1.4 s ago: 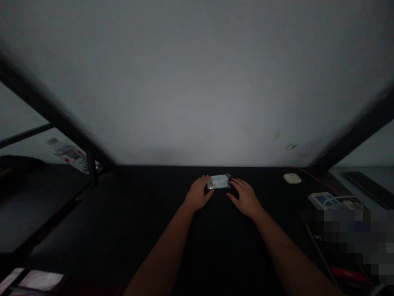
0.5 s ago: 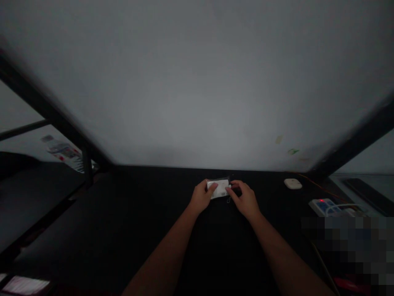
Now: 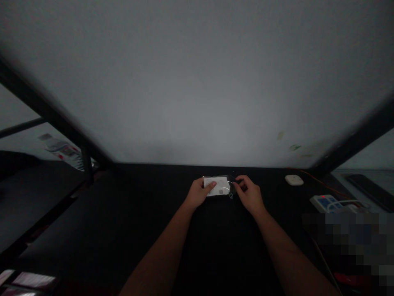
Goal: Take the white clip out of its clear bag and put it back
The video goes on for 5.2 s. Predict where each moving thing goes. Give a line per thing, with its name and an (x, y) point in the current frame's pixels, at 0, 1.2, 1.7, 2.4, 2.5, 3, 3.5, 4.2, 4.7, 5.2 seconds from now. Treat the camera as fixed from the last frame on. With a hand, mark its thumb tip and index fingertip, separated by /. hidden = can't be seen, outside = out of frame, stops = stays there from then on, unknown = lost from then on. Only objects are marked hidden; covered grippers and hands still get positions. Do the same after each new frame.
clear plastic bag with white card: (218, 186) (225, 184) (220, 189) (212, 179) (212, 179) (213, 183) stops
white clip: hidden (224, 184) (221, 188) (239, 177) (242, 175) (229, 180) (225, 181) (224, 181) (223, 183) (223, 187)
left hand: (218, 182)/(216, 183) (210, 174)/(210, 174) (214, 180)/(213, 183) (202, 172)/(201, 177) (202, 173)/(201, 178) (208, 178)/(207, 174) (216, 185)/(216, 178) (216, 184)/(216, 178) (214, 181)/(215, 184) (213, 180)/(213, 190)
right hand: (234, 182)/(234, 180) (230, 188)/(233, 190) (228, 188)/(228, 188) (246, 175)/(245, 176) (249, 174)/(248, 174) (236, 179)/(236, 175) (233, 181)/(232, 176) (231, 185)/(229, 175) (228, 184)/(226, 183) (228, 181)/(231, 192)

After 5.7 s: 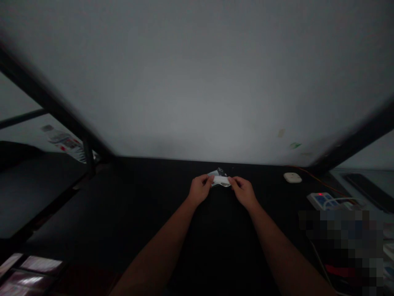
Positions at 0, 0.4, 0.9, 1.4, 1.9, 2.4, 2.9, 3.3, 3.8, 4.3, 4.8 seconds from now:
clear plastic bag with white card: (215, 174) (215, 174) (215, 174) (213, 175) (215, 177) (215, 177) (213, 175) (220, 180) (223, 178) (221, 179) (220, 181)
white clip: (222, 181) (223, 178) (225, 177) (227, 177) (235, 172) (231, 174) (235, 171) (224, 180) (222, 179) hidden hidden
left hand: (213, 176)/(213, 185) (216, 177)/(216, 180) (217, 180)/(216, 178) (216, 180)/(213, 174) (215, 185)/(209, 173) (215, 185)/(211, 172) (214, 182)/(208, 173) (221, 190)/(217, 175) (221, 186)/(218, 176) (219, 181)/(217, 179) (220, 181)/(217, 181)
right hand: (228, 177)/(228, 186) (228, 177)/(227, 177) (233, 178)/(229, 172) (235, 174)/(231, 172) (243, 170)/(242, 168) (238, 172)/(236, 168) (244, 169)/(242, 167) (229, 179)/(227, 176) (232, 174)/(228, 174) (240, 170)/(234, 170) (228, 177)/(226, 175)

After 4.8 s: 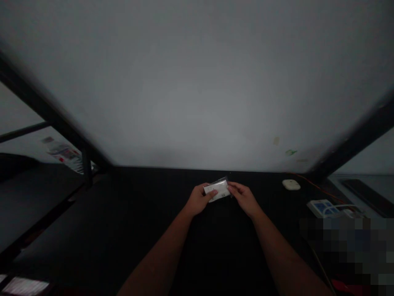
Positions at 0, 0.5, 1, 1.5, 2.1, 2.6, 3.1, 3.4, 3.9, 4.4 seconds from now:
left hand: (219, 190)/(216, 190) (219, 191)/(215, 194) (219, 192)/(215, 194) (219, 191)/(217, 191) (215, 186)/(214, 187) (216, 186)/(214, 186) (218, 187)/(216, 188) (217, 185)/(215, 186) (211, 184)/(210, 182) (212, 190)/(213, 185)
right hand: (227, 186)/(224, 183) (228, 187)/(226, 185) (228, 188)/(227, 187) (228, 187)/(226, 184) (229, 186)/(227, 183) (231, 186)/(228, 183) (233, 187)/(235, 189) (230, 187)/(232, 189) (229, 186)/(225, 183) (226, 189)/(223, 183)

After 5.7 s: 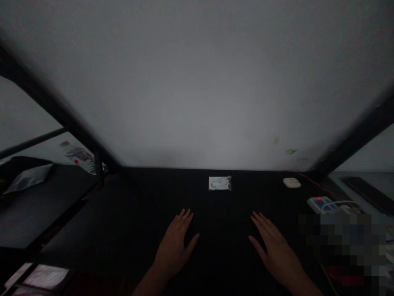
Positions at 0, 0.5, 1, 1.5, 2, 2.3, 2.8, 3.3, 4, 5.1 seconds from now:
left hand: (195, 233)/(194, 214) (195, 236)/(194, 217) (195, 237)/(193, 218) (194, 237)/(193, 218) (206, 217)/(204, 200) (213, 202)/(209, 184) (218, 189)/(216, 177) (213, 184)/(215, 177) (216, 180)/(215, 179) (216, 179)/(215, 183)
right hand: (250, 236)/(249, 216) (252, 238)/(253, 221) (253, 238)/(252, 221) (251, 238)/(252, 217) (240, 221)/(241, 203) (235, 205)/(236, 190) (229, 191)/(228, 177) (227, 182)/(225, 176) (225, 183)/(228, 175) (235, 180)/(232, 180)

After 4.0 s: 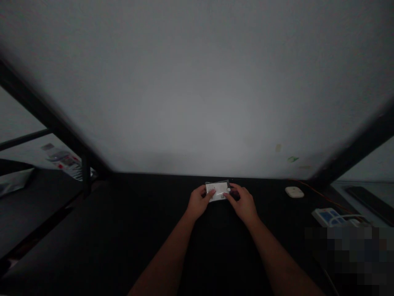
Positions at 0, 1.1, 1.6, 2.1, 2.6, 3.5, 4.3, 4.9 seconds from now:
clear plastic bag with white card: (218, 191) (219, 194) (219, 193) (222, 192) (222, 199) (222, 197) (215, 190) (220, 196)
white clip: hidden hidden hidden (222, 193) (221, 199) (222, 197) (241, 184) (228, 191)
left hand: (216, 189)/(215, 188) (216, 189)/(214, 193) (214, 188)/(215, 189) (215, 189)/(214, 187) (216, 192)/(216, 190) (216, 193)/(214, 199) (208, 187)/(207, 189) (218, 192)/(217, 186)
right hand: (225, 193)/(228, 184) (236, 189)/(233, 189) (230, 192)/(225, 195) (232, 189)/(228, 192) (227, 197)/(227, 194) (227, 196)/(230, 195) (251, 181)/(257, 183) (235, 188)/(236, 187)

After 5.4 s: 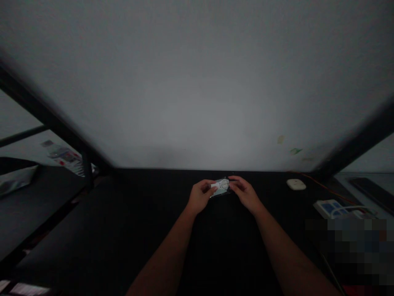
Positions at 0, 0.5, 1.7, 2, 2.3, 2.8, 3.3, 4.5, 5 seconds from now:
clear plastic bag with white card: (219, 189) (219, 189) (219, 189) (219, 189) (219, 189) (219, 189) (219, 189) (216, 188) (212, 183)
white clip: (220, 186) (222, 186) (222, 184) (222, 188) (220, 191) (222, 185) (223, 187) (235, 178) (234, 179)
left hand: (219, 188)/(216, 184) (220, 188)/(216, 182) (218, 186)/(217, 184) (215, 184)/(214, 194) (212, 180)/(211, 197) (214, 182)/(214, 194) (216, 188)/(216, 183) (218, 198)/(212, 184) (215, 190)/(208, 177)
right hand: (228, 184)/(228, 178) (230, 184)/(230, 181) (229, 186)/(226, 180) (228, 184)/(226, 188) (225, 185)/(229, 195) (228, 184)/(227, 186) (229, 185)/(229, 183) (241, 176)/(243, 176) (241, 177)/(243, 176)

